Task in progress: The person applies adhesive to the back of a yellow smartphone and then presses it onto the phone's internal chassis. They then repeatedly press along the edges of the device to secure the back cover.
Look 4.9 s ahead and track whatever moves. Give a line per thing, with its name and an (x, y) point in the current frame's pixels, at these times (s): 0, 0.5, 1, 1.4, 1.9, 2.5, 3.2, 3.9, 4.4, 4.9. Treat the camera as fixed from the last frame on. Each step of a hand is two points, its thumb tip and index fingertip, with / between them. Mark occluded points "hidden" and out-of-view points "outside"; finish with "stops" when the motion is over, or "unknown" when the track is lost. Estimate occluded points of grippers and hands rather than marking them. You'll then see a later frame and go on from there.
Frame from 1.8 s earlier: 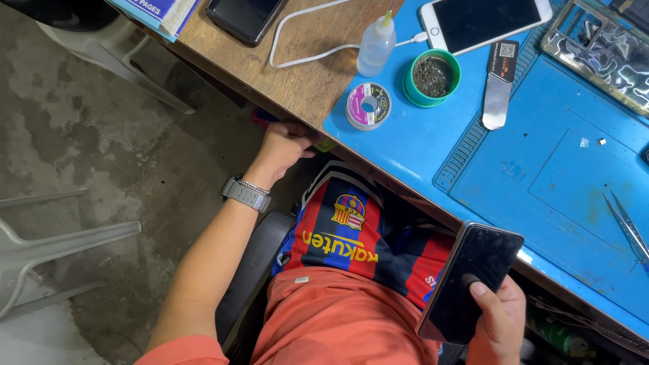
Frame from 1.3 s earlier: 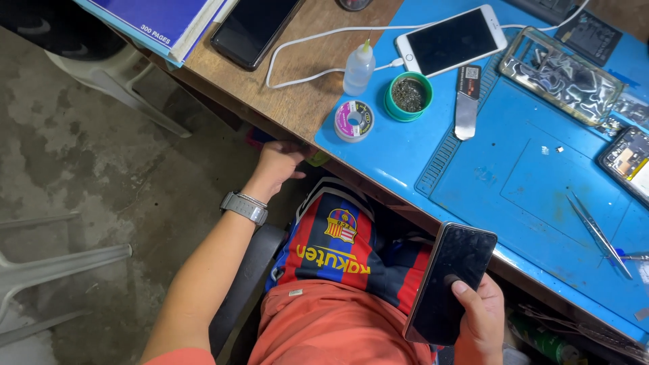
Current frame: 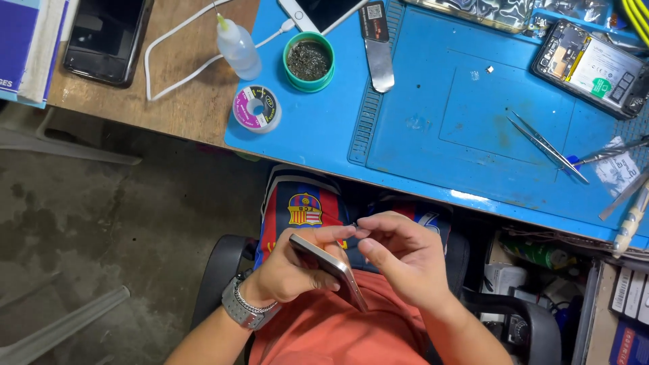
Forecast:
yellow smartphone: (330, 270) (315, 267) (328, 232) (321, 254) (333, 274) (332, 269) (329, 266) (320, 272) (327, 256) (318, 264)
left hand: (343, 285)/(354, 233) (308, 276)/(327, 187) (262, 233)/(300, 175) (313, 233)/(307, 218) (352, 256)/(333, 247) (354, 251)/(336, 240) (352, 250)/(336, 237) (356, 258)/(338, 245) (352, 252)/(335, 246) (347, 246)/(329, 237)
right hand: (362, 242)/(361, 227) (388, 247)/(394, 232) (351, 277)/(390, 225) (351, 298)/(393, 258) (378, 259)/(373, 257) (371, 248)/(369, 249) (373, 247)/(371, 250) (365, 257)/(368, 264) (363, 259)/(365, 261) (361, 252)/(359, 251)

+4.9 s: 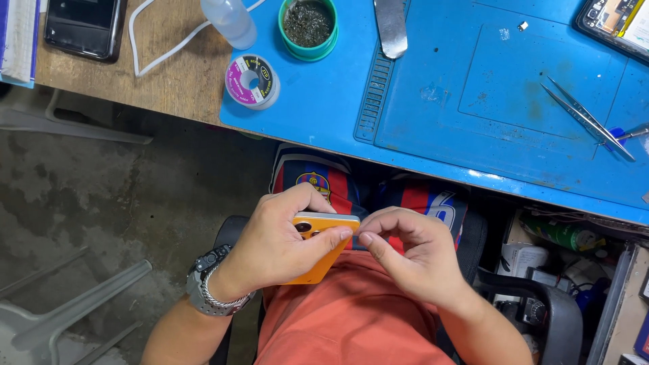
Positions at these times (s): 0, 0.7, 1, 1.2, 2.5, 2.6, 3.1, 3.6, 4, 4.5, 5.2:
yellow smartphone: (318, 249) (320, 251) (320, 251) (319, 251) (322, 250) (322, 248) (343, 249) (349, 257) (348, 251) (341, 247) (362, 232)
left hand: (348, 231)/(330, 221) (348, 232)/(333, 217) (350, 231)/(335, 213) (349, 230)/(334, 213) (350, 224)/(330, 215) (344, 220)/(324, 209) (340, 240)/(343, 231) (337, 268)/(341, 243) (333, 258)/(332, 249) (339, 244)/(328, 238) (238, 146)/(243, 135)
right hand: (364, 237)/(363, 235) (369, 231)/(367, 233) (366, 229)/(365, 232) (366, 227)/(365, 231) (371, 226)/(372, 218) (370, 235)/(373, 200) (366, 257)/(361, 249) (372, 263)/(373, 251) (365, 271)/(368, 254) (358, 260)/(362, 247) (372, 248)/(369, 241)

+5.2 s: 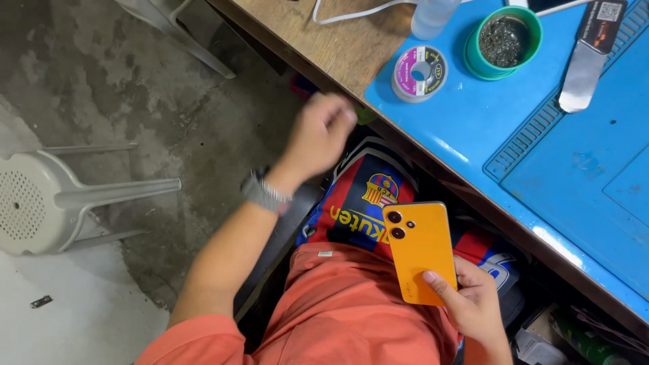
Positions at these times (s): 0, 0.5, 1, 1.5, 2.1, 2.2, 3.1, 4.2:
yellow smartphone: (421, 253) (422, 260) (419, 258) (411, 256) (421, 256) (423, 254) (404, 266) (390, 287)
left hand: (356, 122)/(363, 114) (354, 103)/(360, 96) (353, 113)/(355, 111) (348, 109)/(349, 110) (349, 112)/(350, 106) (340, 111)/(345, 108) (417, 289)/(445, 248) (398, 295)/(410, 250)
right hand: (426, 273)/(422, 265) (425, 282)/(422, 269) (422, 279)/(420, 267) (417, 273)/(416, 270) (425, 272)/(422, 265) (428, 272)/(423, 264) (441, 249)/(442, 241) (412, 309)/(410, 318)

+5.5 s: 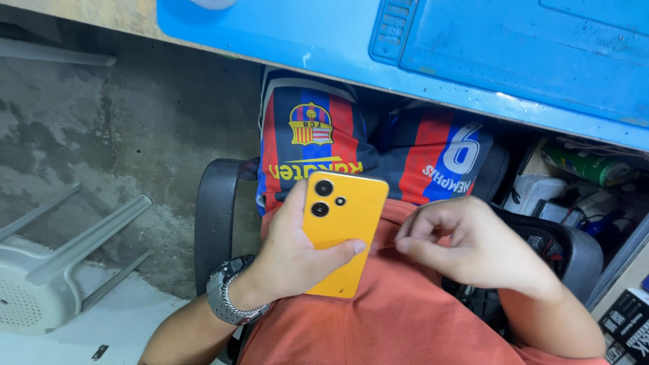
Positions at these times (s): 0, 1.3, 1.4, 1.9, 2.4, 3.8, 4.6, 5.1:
yellow smartphone: (342, 235) (339, 227) (338, 225) (358, 191) (391, 187) (384, 189) (316, 232) (343, 223)
left hand: (360, 243)/(339, 188) (346, 238)/(322, 178) (346, 234)/(334, 176) (348, 187)/(348, 156) (211, 40)/(217, 46) (211, 45)/(212, 39) (332, 250)/(356, 202) (363, 243)/(369, 160)
right hand: (397, 247)/(402, 254) (382, 255)/(391, 262) (377, 246)/(392, 257) (370, 233)/(357, 212) (394, 235)/(383, 208) (392, 239)/(379, 207) (394, 223)/(400, 188) (400, 192)/(399, 190)

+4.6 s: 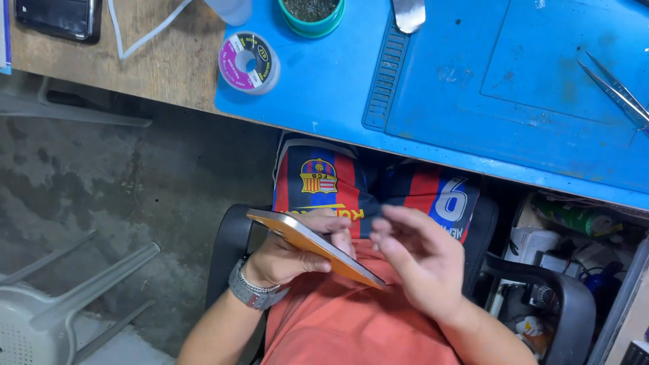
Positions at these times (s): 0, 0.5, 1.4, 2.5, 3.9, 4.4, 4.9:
yellow smartphone: (316, 249) (339, 247) (387, 163) (389, 160) (389, 157) (390, 157) (357, 172)
left hand: (330, 265)/(349, 225) (357, 265)/(361, 196) (378, 206)/(377, 171) (381, 213)/(367, 168) (374, 203)/(369, 172) (387, 212)/(368, 171) (392, 219)/(391, 190)
right hand: (383, 248)/(387, 219) (387, 221)/(386, 220) (392, 233)/(391, 236) (396, 221)/(393, 235) (394, 223)/(388, 230) (393, 223)/(390, 229) (397, 225)/(397, 225)

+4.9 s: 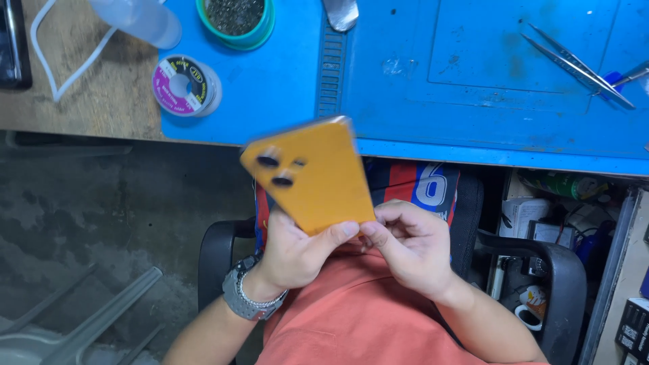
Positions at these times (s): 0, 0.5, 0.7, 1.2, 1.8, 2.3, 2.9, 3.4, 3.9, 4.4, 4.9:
yellow smartphone: (316, 180) (285, 238) (278, 253) (288, 217) (402, 171) (401, 180) (390, 177) (381, 181) (373, 191) (365, 210) (346, 265)
left hand: (355, 224)/(351, 194) (357, 268)/(342, 239) (350, 276)/(335, 247) (331, 268)/(324, 239) (144, 151)/(158, 162) (197, 130)/(187, 105) (204, 136)/(202, 132) (201, 130)/(203, 126) (201, 132)/(199, 132) (230, 203)/(230, 183) (355, 284)/(366, 247)
right hand: (365, 228)/(366, 227) (375, 263)/(373, 246) (372, 270)/(367, 255) (366, 275)/(357, 259) (401, 244)/(392, 231) (406, 254)/(394, 241) (400, 251)/(386, 229) (397, 253)/(383, 235) (392, 262)/(380, 254) (400, 269)/(387, 261) (355, 263)/(350, 247)

